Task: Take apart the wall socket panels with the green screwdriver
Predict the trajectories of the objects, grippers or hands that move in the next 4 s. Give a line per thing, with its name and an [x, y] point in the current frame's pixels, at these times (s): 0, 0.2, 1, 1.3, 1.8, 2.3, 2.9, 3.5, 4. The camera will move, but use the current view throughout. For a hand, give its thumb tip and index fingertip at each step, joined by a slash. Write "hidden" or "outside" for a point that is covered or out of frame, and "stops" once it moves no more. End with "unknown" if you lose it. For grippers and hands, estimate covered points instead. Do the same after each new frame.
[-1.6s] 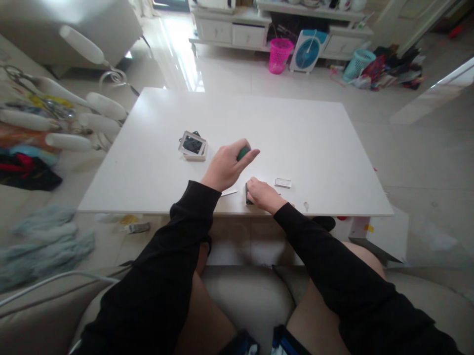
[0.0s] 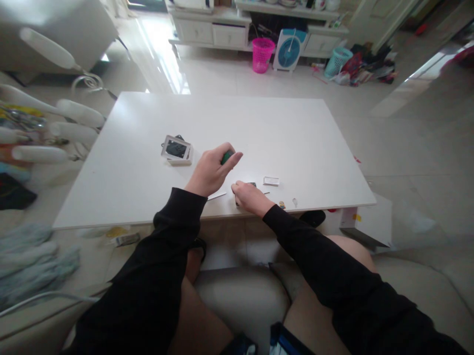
green-handled screwdriver: [227, 157] [226, 157] [227, 156] [228, 156] [235, 166] [235, 168] [235, 169] [235, 193] [234, 198]
black socket module: [241, 198] [241, 198] [241, 198] [241, 198] [245, 193] [243, 193] [242, 194] [267, 175] [262, 181]
left hand: [244, 152]/[234, 164] [243, 152]/[233, 164] [244, 151]/[235, 164] [245, 151]/[235, 164] [249, 165]/[238, 175] [248, 166]/[239, 176] [248, 166]/[240, 176] [237, 200]/[238, 199] [234, 206]/[237, 202]
right hand: [238, 194]/[235, 195] [237, 191]/[233, 192] [269, 187]/[265, 188] [266, 170]/[264, 149] [248, 206]/[243, 184] [247, 203]/[238, 188] [244, 205]/[241, 188] [264, 175]/[265, 162] [258, 196]/[260, 174]

